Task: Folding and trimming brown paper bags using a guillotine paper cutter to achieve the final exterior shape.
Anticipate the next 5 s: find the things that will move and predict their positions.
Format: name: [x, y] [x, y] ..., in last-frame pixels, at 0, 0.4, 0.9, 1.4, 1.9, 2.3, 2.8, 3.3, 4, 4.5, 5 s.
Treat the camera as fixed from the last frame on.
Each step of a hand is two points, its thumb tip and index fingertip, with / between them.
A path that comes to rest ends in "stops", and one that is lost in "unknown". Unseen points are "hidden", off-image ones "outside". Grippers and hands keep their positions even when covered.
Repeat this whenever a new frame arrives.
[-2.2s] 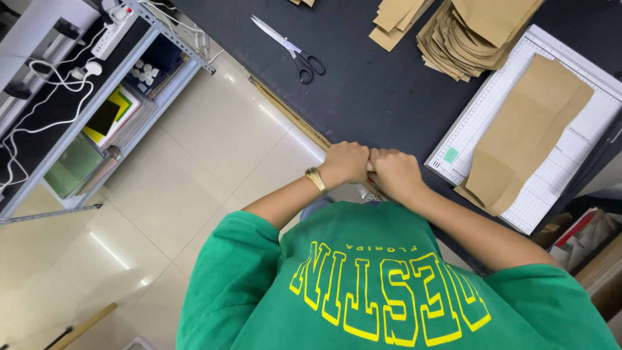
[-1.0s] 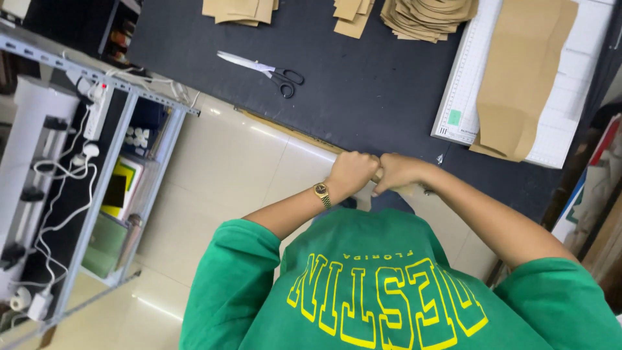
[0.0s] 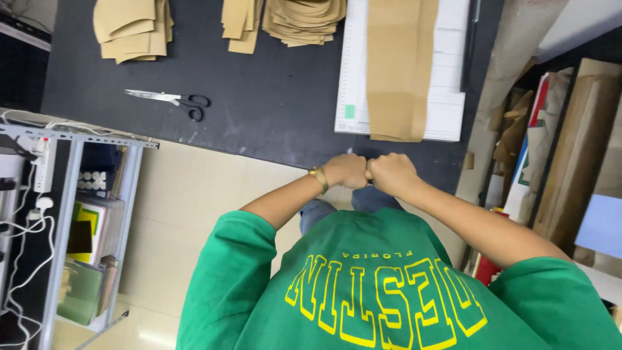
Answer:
curled brown paper strip: hidden [406, 173] [415, 96] [422, 77] [401, 106] [393, 96] [400, 61] [399, 57] hidden hidden hidden
stack of brown paper strips: [399, 66] [399, 66] [399, 66] [399, 66] [399, 66] [399, 66] [399, 66] [399, 66] [377, 78] [372, 104] [379, 89]
left hand: [365, 184]/[356, 183] [397, 178]/[394, 176] [429, 120]/[412, 110] [371, 81]/[369, 70] [350, 106]/[365, 106] [308, 117]/[348, 117] [389, 139]/[399, 121] [405, 116]/[411, 83] [363, 131]/[326, 145] [331, 141]/[320, 140] [306, 114]/[291, 92]
right hand: [374, 173]/[379, 175] [407, 183]/[416, 180] [442, 120]/[462, 85] [506, 89]/[518, 73] [440, 110]/[478, 90] [467, 67]/[461, 46] outside [391, 22]/outside [398, 29]/outside [417, 65]/[428, 49] [455, 102]/[485, 68]

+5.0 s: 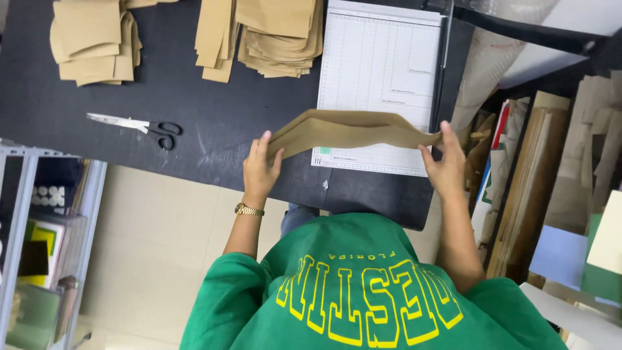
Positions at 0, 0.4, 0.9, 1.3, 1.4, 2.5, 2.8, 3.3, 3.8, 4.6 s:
stack of brown paper strips: [352, 131] [359, 130] [351, 127] [340, 138] [345, 153] [421, 94] [430, 64] [438, 48] [439, 46] [424, 40]
black guillotine cutter arm: [544, 37] [544, 37] [544, 37] [544, 37] [544, 37] [544, 37] [544, 37] [544, 37] [544, 37] [523, 116]
left hand: [280, 150]/[265, 131] [277, 145]/[281, 130] [271, 124]/[282, 110] [267, 111]/[279, 94] [277, 116]/[292, 98] [408, 107]/[412, 83] [422, 76]/[424, 52] [432, 60]/[435, 38] stops
right hand: [423, 145]/[449, 119] [415, 151]/[436, 137] [420, 140]/[425, 131] [427, 150]/[427, 142] [428, 161]/[423, 154] [485, 81]/[481, 81] [494, 58]/[492, 52] [505, 41]/[504, 34] [509, 37]/[509, 28] [526, 137]/[550, 125]

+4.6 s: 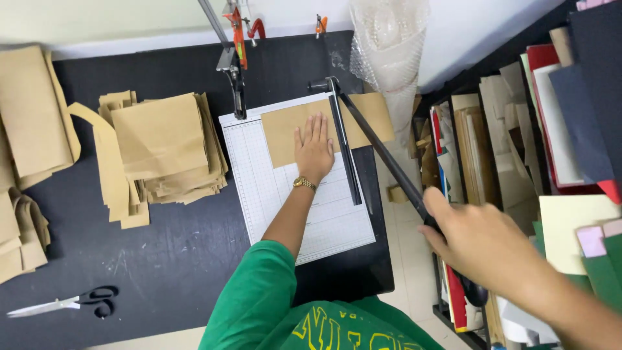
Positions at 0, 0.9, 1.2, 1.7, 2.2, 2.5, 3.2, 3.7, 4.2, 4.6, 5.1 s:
stack of brown paper strips: [316, 124] [279, 128] [279, 128] [279, 128] [279, 128] [306, 140] [308, 170] [310, 246] [314, 266] [279, 247] [256, 248]
black guillotine cutter arm: [416, 199] [372, 202] [364, 201] [364, 204] [385, 219] [415, 190] [441, 112] [396, 76] stops
bunch of square brown paper pieces: hidden [370, 119] [369, 118] [378, 113] [319, 121] [309, 140] [311, 174] hidden hidden hidden hidden
left hand: [332, 138]/[326, 115] [370, 98]/[360, 99] [368, 99]/[363, 97] [374, 96]/[371, 97] [310, 98]/[307, 102] [302, 120]/[302, 114] [303, 156]/[308, 137] [299, 231]/[299, 222] [306, 275]/[299, 248] [273, 287]/[267, 258] [246, 286]/[242, 260]
right hand: [420, 234]/[435, 216] [383, 260]/[395, 257] [379, 258]/[389, 255] [373, 254]/[383, 255] [406, 246]/[403, 218] [442, 186]/[420, 187] [479, 184]/[505, 129] [348, 277]/[347, 268] [329, 274]/[331, 257] [286, 260]/[291, 253] [265, 237]/[273, 222]

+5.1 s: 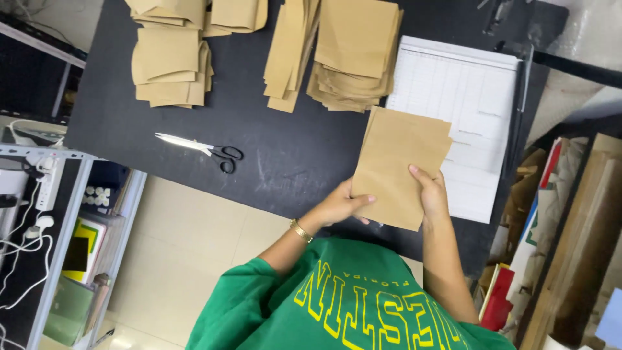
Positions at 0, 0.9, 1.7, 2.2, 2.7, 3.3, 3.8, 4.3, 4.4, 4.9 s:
stack of brown paper strips: [400, 167] [363, 26] [365, 28] [371, 28] [364, 38] stops
flared brown paper sheet: hidden hidden hidden hidden [163, 57] [167, 67] [203, 29] [308, 126] [337, 139] [362, 166]
long brown paper sheet: hidden hidden hidden hidden hidden hidden hidden [310, 221] [321, 243] [332, 244]
left hand: [373, 197]/[372, 175] [336, 53]/[330, 27] [335, 64]/[338, 52] [317, 40]/[311, 23] [205, 75]/[161, 48] [135, 54]/[142, 43] outside [250, 107]/[157, 40] [254, 129]/[174, 83] [324, 169]/[321, 153]
right hand: [408, 163]/[416, 155] [372, 36]/outside [359, 45]/[361, 26] [352, 43]/[360, 28] [373, 33]/[365, 25] [360, 23]/[353, 17] [268, 27]/outside [345, 106]/[359, 120] [360, 120]/[369, 133] [396, 153]/[389, 174]

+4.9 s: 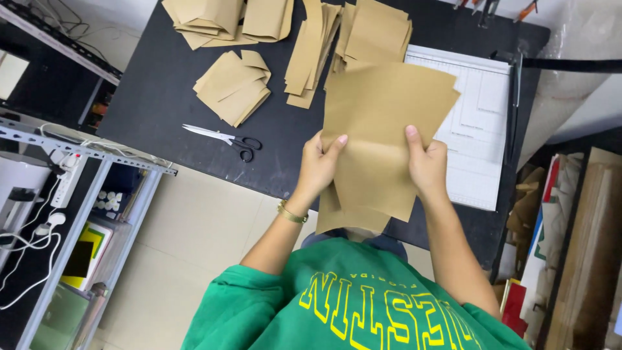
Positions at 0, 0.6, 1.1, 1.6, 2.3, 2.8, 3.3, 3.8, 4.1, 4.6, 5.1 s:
black guillotine cutter arm: [573, 65] [573, 65] [573, 65] [573, 65] [573, 65] [573, 65] [573, 65] [573, 65] [573, 65] [573, 65] outside
flared brown paper sheet: [379, 136] [384, 155] [329, 161] [379, 167] [452, 209] [504, 218] [506, 155] [508, 108] [517, 100] [502, 95] [498, 93]
long brown paper sheet: [348, 220] [363, 120] [347, 218] [359, 230] [312, 159] [302, 162] stops
left hand: [345, 137]/[343, 125] [357, 180]/[355, 160] [326, 161]/[314, 150] [353, 170]/[350, 156] [315, 163]/[301, 138] [491, 227]/[476, 203] [482, 169]/[477, 140] [482, 111]/[484, 91] [485, 107]/[488, 87] [487, 109]/[485, 87] [491, 108]/[486, 84]
right hand: [410, 124]/[404, 145] [390, 162]/[400, 146] [358, 178]/[357, 165] [418, 168]/[413, 178] [494, 214]/[499, 218] [494, 246]/[483, 250] [551, 180]/[554, 180] [547, 135]/[550, 136] [550, 126]/[582, 109] [568, 96]/[607, 71] outside

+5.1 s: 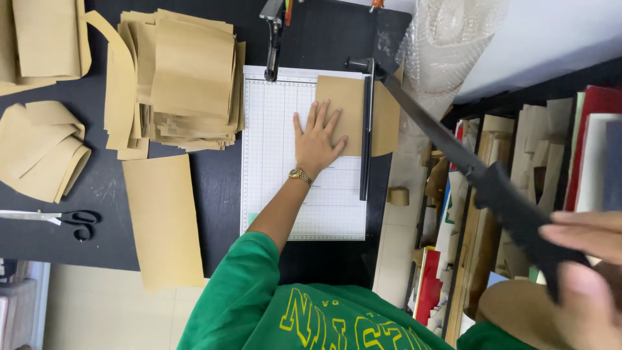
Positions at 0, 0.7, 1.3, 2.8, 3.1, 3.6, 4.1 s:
black guillotine cutter arm: [486, 180] [404, 213] [382, 211] [368, 120] stops
flared brown paper sheet: [355, 115] [360, 114] [339, 117] [339, 117] [341, 116] [282, 150] [195, 224]
square brown paper piece: hidden hidden [407, 145] [228, 229] [216, 235] [157, 256] [190, 227]
left hand: [348, 136]/[340, 107] [350, 137]/[345, 108] [442, 108]/[420, 62] [214, 244]/[218, 243] [201, 273]/[205, 250] [151, 285]/[143, 262] [165, 257]/[137, 230]
right hand: [576, 275]/[548, 232] [404, 297]/[423, 262] [366, 288]/[382, 258] [449, 211]/[453, 205] [302, 168]/[323, 131] [282, 182]/[283, 185] [178, 283]/[174, 282]

